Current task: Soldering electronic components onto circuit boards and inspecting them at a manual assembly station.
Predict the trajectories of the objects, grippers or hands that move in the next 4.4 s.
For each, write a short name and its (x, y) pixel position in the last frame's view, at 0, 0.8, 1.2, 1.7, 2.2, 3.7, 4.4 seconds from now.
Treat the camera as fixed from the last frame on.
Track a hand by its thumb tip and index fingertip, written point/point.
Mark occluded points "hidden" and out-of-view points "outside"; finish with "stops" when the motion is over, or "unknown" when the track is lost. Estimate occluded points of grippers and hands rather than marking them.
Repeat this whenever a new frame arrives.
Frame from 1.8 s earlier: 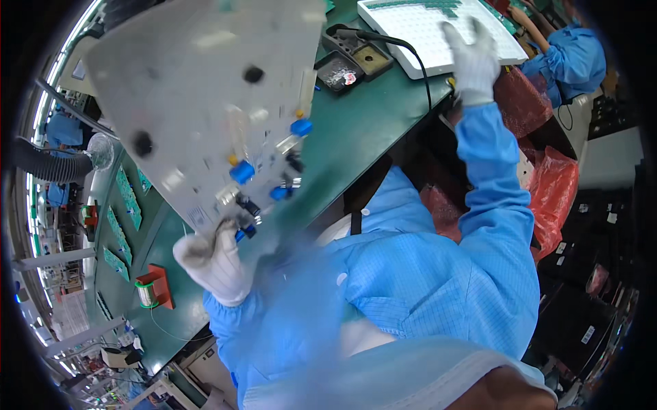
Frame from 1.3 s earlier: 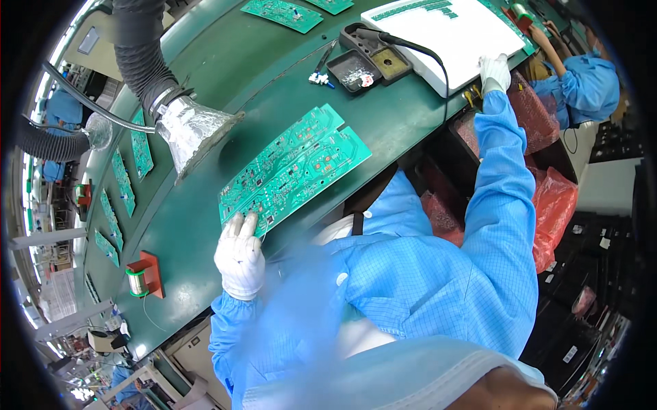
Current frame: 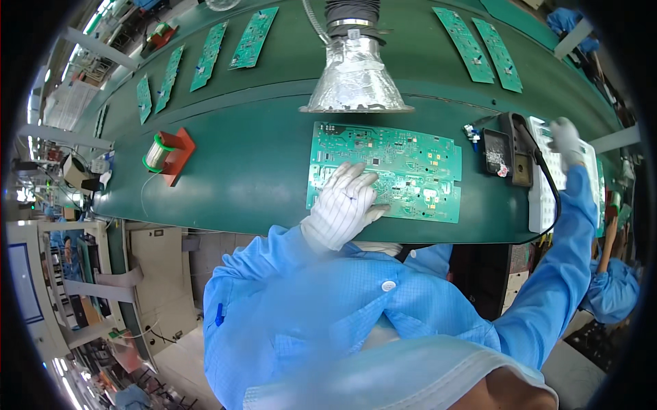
large green circuit board panel: (385, 172) (385, 172) (385, 172) (385, 172) (385, 172) (358, 187) (356, 187)
rotary encoder with blue shaft: hidden (406, 181) (412, 168) (428, 150) hidden (400, 164) (400, 164)
rotary encoder with blue shaft: hidden (396, 182) (395, 180) hidden hidden (400, 208) (400, 208)
black soldering iron: (534, 147) (534, 147) (534, 147) (534, 147) hidden hidden (465, 218)
thin solder wire: hidden (407, 155) (409, 155) (414, 157) (438, 181) hidden hidden
left hand: (380, 211)/(371, 193) (406, 195)/(395, 169) (402, 188)/(392, 169) (409, 181)/(402, 168) (419, 190)/(421, 184) (357, 223)/(338, 196) (379, 158)/(384, 152)
right hand: (552, 119)/(551, 124) (417, 180)/(402, 181) (414, 173)/(414, 154) (429, 155)/(430, 145) (424, 152)/(428, 142) unknown

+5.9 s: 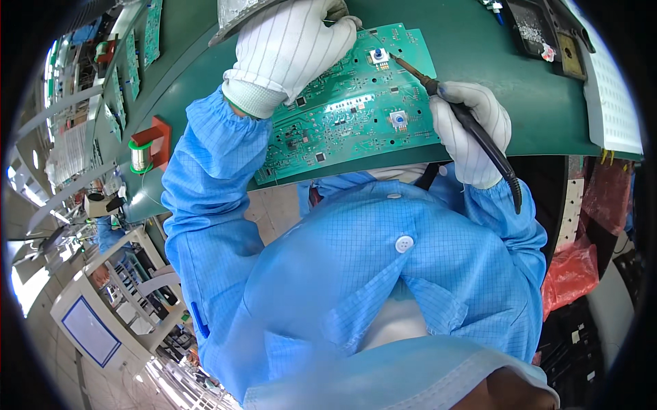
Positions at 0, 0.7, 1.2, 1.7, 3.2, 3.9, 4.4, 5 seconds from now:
black soldering iron: (460, 111) (458, 111) (459, 109) (459, 108) (462, 121) (394, 137) stops
thin solder wire: hidden (371, 30) (372, 28) (363, 24) (343, 31) (344, 54) (347, 62) (347, 64)
left hand: (346, 19)/(333, 17) (356, 26)/(342, 26) (360, 27)/(346, 26) (374, 45)/(342, 41) (327, 47)/(323, 43) (331, 61)/(316, 62) (332, 69)/(321, 64) (341, 66)/(332, 59)
right hand: (434, 104)/(445, 89) (431, 104)/(440, 89) (431, 104)/(443, 89) (430, 103)/(439, 89) (440, 110)/(450, 102) (384, 111)/(377, 104) stops

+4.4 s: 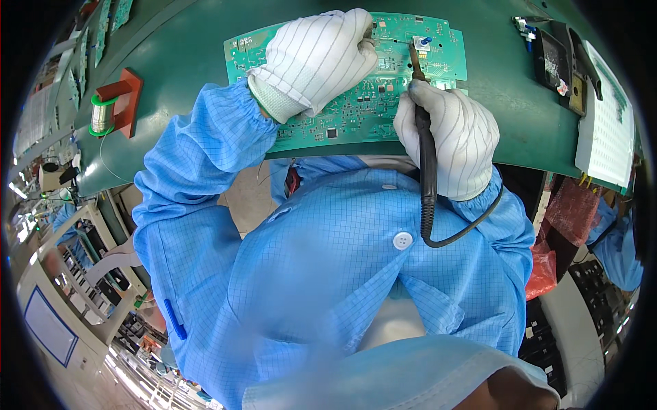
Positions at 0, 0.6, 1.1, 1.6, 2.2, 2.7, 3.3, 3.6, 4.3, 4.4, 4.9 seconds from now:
large green circuit board panel: (346, 79) (346, 79) (346, 79) (346, 79) (323, 82) stops
black soldering iron: (424, 125) (425, 125) (416, 128) (418, 127) (492, 105) (493, 109) (491, 109) (490, 109) (482, 101) (481, 102) (476, 108)
thin solder wire: (383, 40) (390, 42) (413, 20) (419, 8) (389, 15) (382, 18) (359, 58) (364, 56) stops
left hand: (363, 42)/(354, 33) (381, 42)/(375, 31) (395, 24)/(376, 18) (427, 34)/(377, 18) (401, 41)/(350, 28) (396, 40)/(354, 29) (345, 64)/(333, 59) (346, 60)/(335, 54) (349, 55)/(343, 47) (348, 55)/(343, 45) (352, 54)/(349, 44)
right hand: (411, 99)/(418, 89) (413, 97)/(420, 87) (409, 102)/(414, 91) (409, 106)/(413, 94) (472, 93)/(484, 87) (470, 94)/(484, 89) (466, 95)/(478, 88) (466, 96)/(477, 89) (469, 114)/(471, 100) (468, 114)/(470, 99) (460, 118)/(462, 106)

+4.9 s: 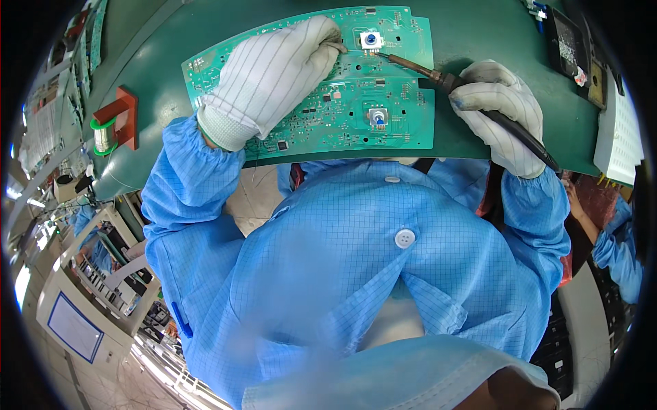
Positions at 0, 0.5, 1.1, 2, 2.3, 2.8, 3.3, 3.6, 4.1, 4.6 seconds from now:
black soldering iron: (477, 102) (475, 110) (474, 108) (464, 111) (464, 112) (464, 112) (460, 114) (459, 115) (466, 116) (584, 115)
right hand: (458, 113)/(459, 100) (451, 120)/(454, 107) (453, 119)/(456, 105) (450, 123)/(446, 105) (451, 124)/(445, 108) (450, 126)/(437, 108) (447, 123)/(436, 108) (448, 126)/(435, 108) (456, 131)/(443, 114) (570, 109)/(571, 98)

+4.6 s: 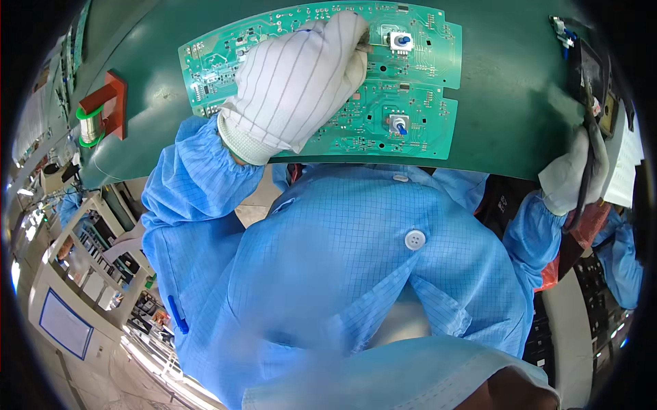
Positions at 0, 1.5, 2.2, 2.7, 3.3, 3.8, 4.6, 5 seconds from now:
large green circuit board panel: (323, 80) (323, 80) (323, 80) (328, 17) (339, 4) (329, 7) stops
black soldering iron: (592, 143) (587, 142) (580, 103) (575, 129) (493, 154) (485, 144) stops
thin solder wire: (377, 45) hidden hidden hidden (381, 12) (419, 14) hidden hidden
left hand: (349, 52)/(344, 39) outside (346, 105)/(319, 91) (333, 67)/(326, 54) (397, 12)/outside (407, 12)/(387, 1) (451, 31)/(442, 11) (425, 27)/(420, 8)
right hand: (578, 135)/(582, 126) (585, 125)/(595, 118) (567, 83)/(584, 75) (578, 108)/(587, 105) (475, 136)/(497, 135) (460, 125)/(479, 118) stops

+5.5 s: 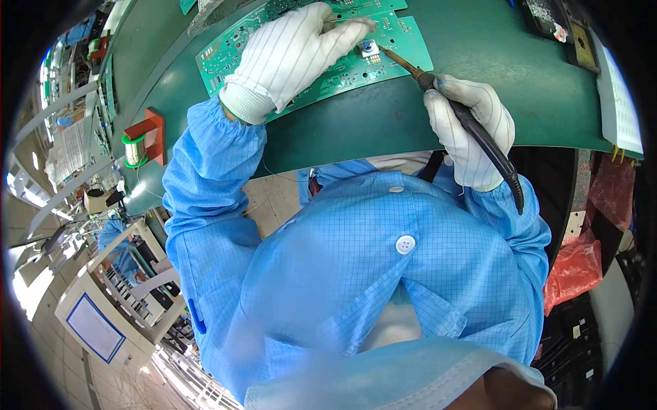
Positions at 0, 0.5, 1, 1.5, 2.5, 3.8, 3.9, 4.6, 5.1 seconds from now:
black soldering iron: (457, 108) (452, 109) (470, 109) (429, 151) (386, 132) (373, 130) (374, 127) (472, 109) (479, 98)
thin solder wire: (354, 18) (351, 22) (355, 26) (325, 43) (348, 53) (365, 13) (366, 14) (345, 44) (329, 69)
left hand: (358, 45)/(326, 31) (368, 38)/(314, 39) (370, 42)/(329, 42) (323, 49)/(315, 44) (328, 57)/(322, 51) (388, 25)/(335, 27) (392, 31)/(334, 31) (370, 47)/(321, 38) (316, 76)/(306, 78)
right hand: (423, 102)/(439, 85) (421, 103)/(437, 86) (445, 98)/(453, 82) (406, 121)/(408, 118) (369, 106)/(365, 96) (365, 110)/(360, 100) (368, 111)/(364, 101) (447, 85)/(454, 76) (452, 86)/(460, 75)

